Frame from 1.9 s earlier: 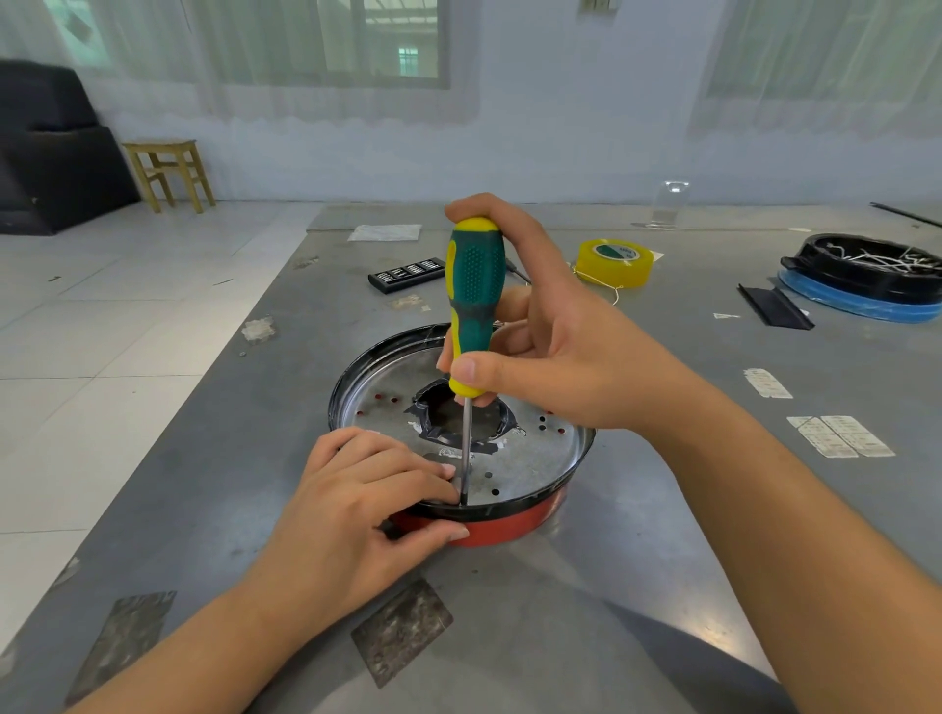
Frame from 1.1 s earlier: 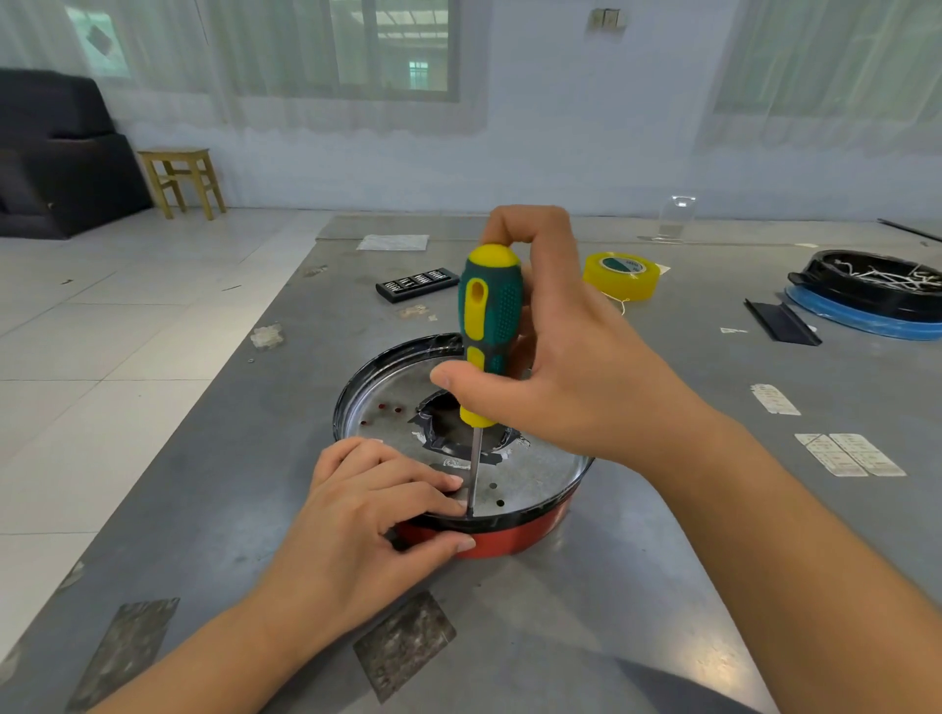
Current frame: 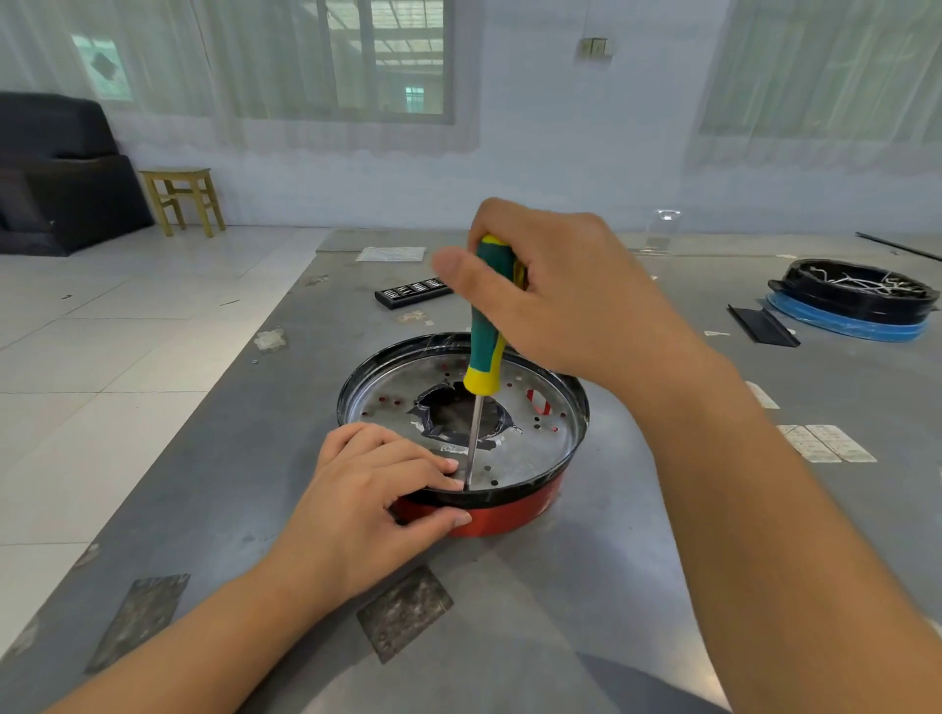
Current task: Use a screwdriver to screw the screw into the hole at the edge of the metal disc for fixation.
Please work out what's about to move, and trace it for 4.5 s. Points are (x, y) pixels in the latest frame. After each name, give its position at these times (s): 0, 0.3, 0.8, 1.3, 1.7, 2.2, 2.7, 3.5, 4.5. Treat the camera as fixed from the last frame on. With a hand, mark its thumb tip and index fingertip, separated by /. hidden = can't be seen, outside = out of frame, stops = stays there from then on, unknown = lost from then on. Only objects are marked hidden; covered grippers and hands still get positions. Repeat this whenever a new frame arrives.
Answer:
green and yellow screwdriver: (487, 346) (471, 361) (489, 361) (471, 359) (464, 366) (484, 361) (474, 373) (484, 368) (475, 371)
right hand: (444, 252)/(471, 274) (421, 269)/(402, 269) (464, 248)/(434, 262) (464, 264)/(395, 203) (440, 254)/(394, 251) (464, 269)/(413, 222) (436, 277)/(403, 272) (449, 276)/(439, 278) (420, 284)/(471, 285)

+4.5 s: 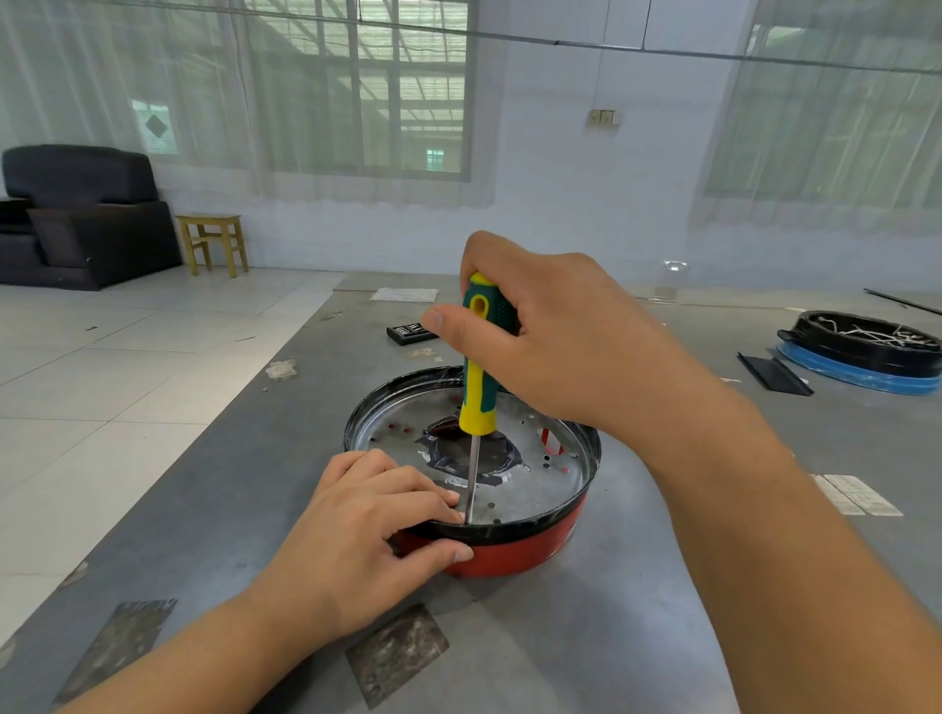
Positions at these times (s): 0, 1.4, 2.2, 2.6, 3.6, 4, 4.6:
green and yellow screwdriver: (480, 387) (664, 405) (633, 496) (635, 499) (639, 512) stops
metal disc with black rim and red base: (473, 458) (466, 456) (482, 418) (473, 417) (444, 400) (464, 401) (467, 397)
left hand: (471, 545)/(463, 523) (466, 549)/(461, 534) (468, 532)/(461, 532) (460, 527)/(445, 528) (440, 509)/(461, 486) (448, 515)/(487, 500) (453, 523)/(490, 498)
right hand: (430, 303)/(479, 308) (650, 403)/(703, 399) (628, 433)/(625, 449) (583, 415)/(553, 458) (576, 414)/(509, 462) (596, 416)/(494, 452) (604, 418)/(506, 450)

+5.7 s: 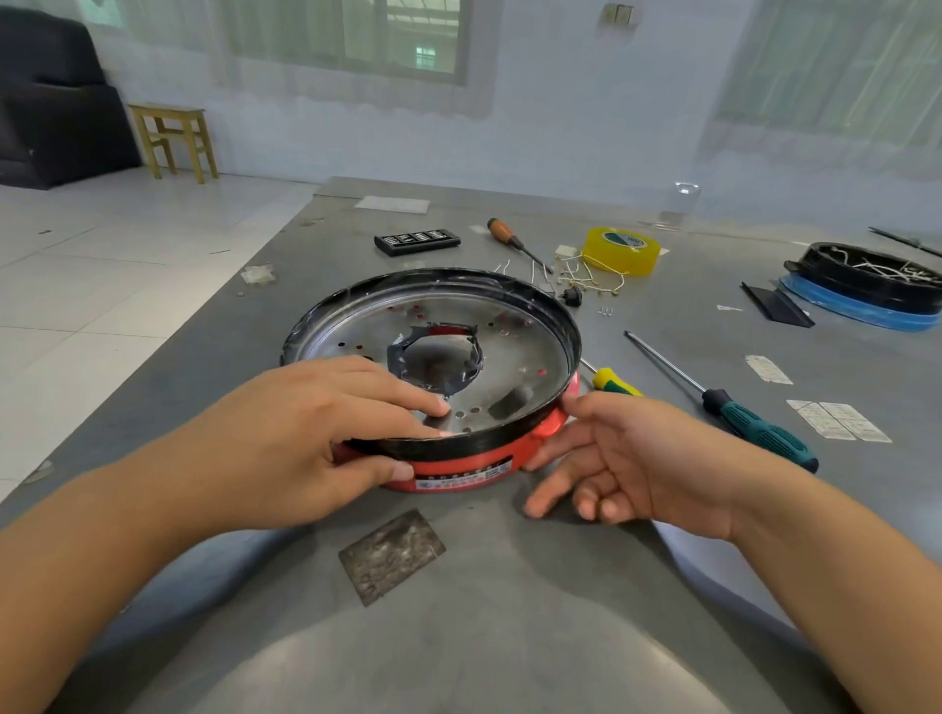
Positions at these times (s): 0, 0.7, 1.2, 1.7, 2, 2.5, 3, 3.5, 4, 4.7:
metal disc with black rim and red base: (433, 368) (414, 368) (424, 341) (450, 313) (452, 335) (447, 362) (446, 361) (451, 339) (454, 289) (442, 367)
left hand: (409, 469)/(449, 433) (455, 476)/(432, 451) (442, 457)/(432, 442) (429, 434)/(448, 419) (433, 438)/(449, 422) (434, 442)/(442, 425) (434, 440)/(439, 425) (441, 442)/(438, 429) (440, 418)/(437, 408) (438, 448)/(444, 429)
right hand: (557, 393)/(527, 468) (560, 379)/(543, 424) (520, 407)/(504, 427) (519, 415)/(505, 406) (514, 408)/(495, 428) (523, 379)/(487, 439) (526, 377)/(483, 440) (519, 405)/(498, 436) (526, 400)/(498, 403) (507, 405)/(474, 443)

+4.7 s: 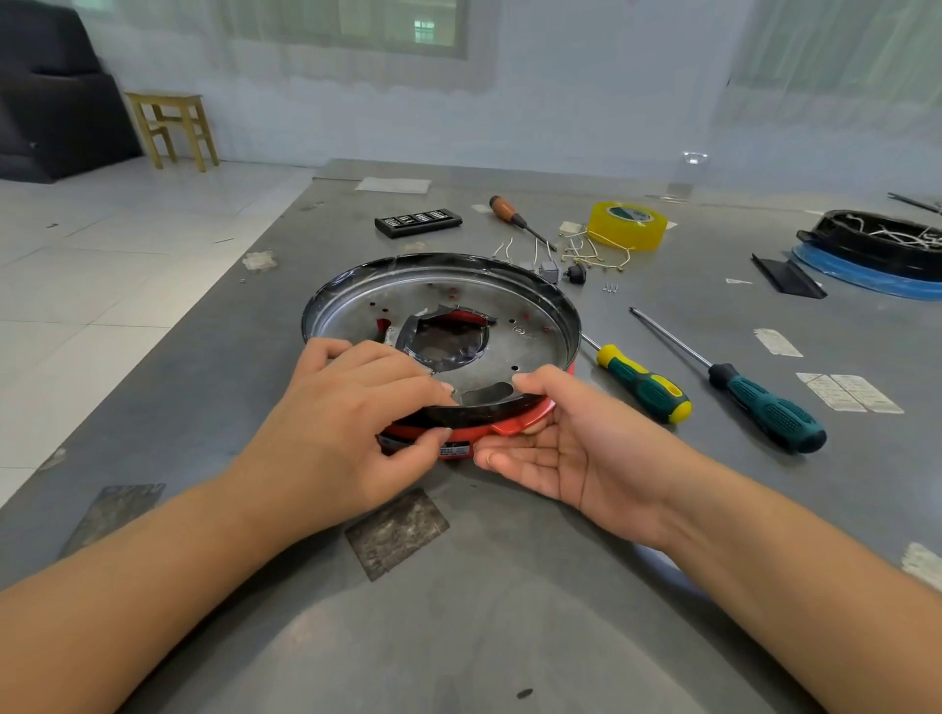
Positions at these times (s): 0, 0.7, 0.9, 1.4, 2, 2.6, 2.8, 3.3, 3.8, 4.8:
metal disc with black rim and red base: (442, 347) (436, 335) (437, 332) (437, 329) (436, 330) (429, 333) (427, 332) (425, 334) (426, 334) (425, 320)
small silver screw: hidden (607, 286) (607, 286) (608, 289) (604, 286) (460, 377) (449, 382) hidden hidden (454, 396)
left hand: (439, 428)/(445, 409) (442, 419)/(443, 402) (450, 406)/(442, 396) (450, 400)/(440, 394) (448, 402)/(440, 393) (445, 408)/(438, 391) (447, 408)/(436, 390) (446, 407)/(431, 390) (440, 413)/(425, 396) (431, 415)/(420, 406)
right hand: (508, 384)/(476, 423) (633, 277)/(637, 304) (637, 287)/(641, 288) (613, 291)/(617, 284) (616, 275)/(618, 271) (474, 365)/(461, 365) (464, 378)/(450, 380) (472, 381)/(452, 388) (464, 378)/(453, 381) (465, 385)/(457, 387)

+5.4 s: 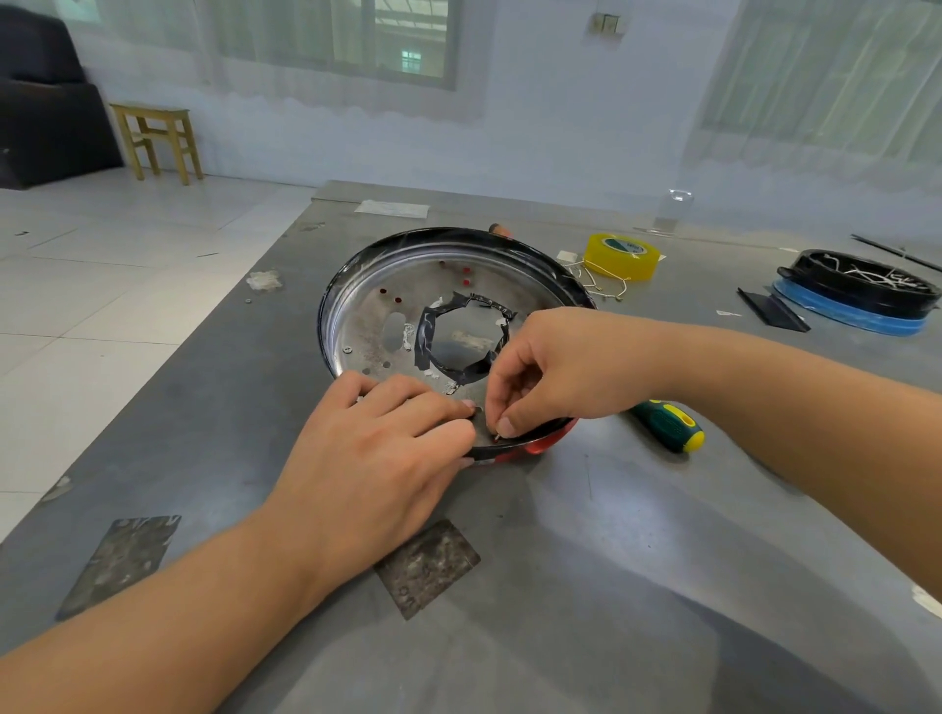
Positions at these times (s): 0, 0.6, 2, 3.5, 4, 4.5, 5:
metal disc with black rim and red base: (458, 342) (443, 357) (458, 348) (434, 283) (444, 282) (447, 271) (479, 261)
small silver screw: (496, 436) hidden hidden (434, 398) (431, 411) (435, 395) (457, 375)
left hand: (464, 439)/(445, 442) (469, 423)/(453, 416) (472, 410)/(407, 336) (391, 383)/(378, 353) (382, 363)/(383, 336) (387, 347)/(395, 320) (417, 329)/(404, 306)
right hand: (494, 425)/(492, 425) (494, 402)/(489, 405) (498, 389)/(488, 391) (443, 393)/(442, 392) (437, 407)/(441, 404) (442, 380)/(455, 386) (465, 357)/(477, 373)

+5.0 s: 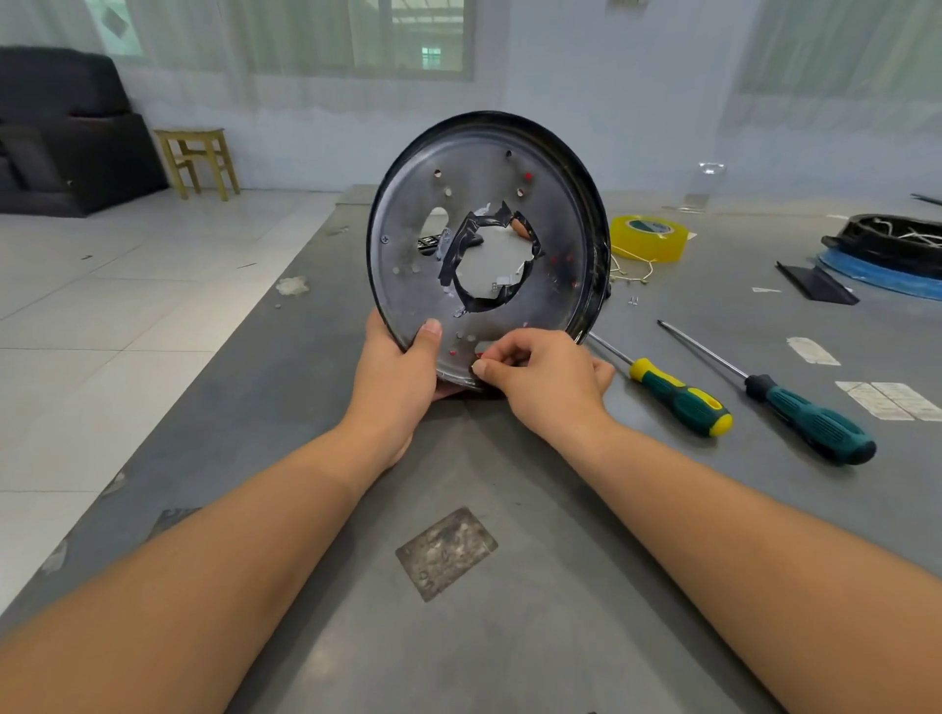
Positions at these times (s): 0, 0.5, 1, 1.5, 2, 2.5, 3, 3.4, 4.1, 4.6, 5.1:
green and yellow screwdriver: (664, 387) (664, 387) (664, 387) (623, 356) (597, 323) (530, 341) (532, 366) (527, 365) (527, 368) (525, 364) (516, 369)
metal disc with black rim and red base: (489, 253) (480, 253) (474, 252) (455, 250) (432, 238) (428, 227) (420, 230) (419, 229) (420, 228) (423, 227) (434, 227)
small silver screw: (473, 368) (470, 368) (468, 368) (458, 363) (437, 342) (427, 328) stops
left hand: (431, 324)/(418, 303) (424, 324)/(412, 302) (420, 323)/(404, 303) (409, 322)/(391, 306) (392, 309)/(372, 303) (385, 292)/(364, 285) (382, 296)/(364, 289) (382, 297)/(361, 293) (384, 296)/(361, 289) (385, 297)/(359, 290) (393, 295)/(359, 283)
right hand: (479, 350)/(492, 365) (477, 354)/(481, 367) (486, 359)/(481, 357) (640, 370)/(645, 372) (603, 338)/(601, 333) (530, 352)/(514, 324) (525, 374)/(517, 351) (521, 373)/(513, 349) (522, 376)/(512, 351) (522, 373)/(510, 344) (502, 374)/(521, 358)

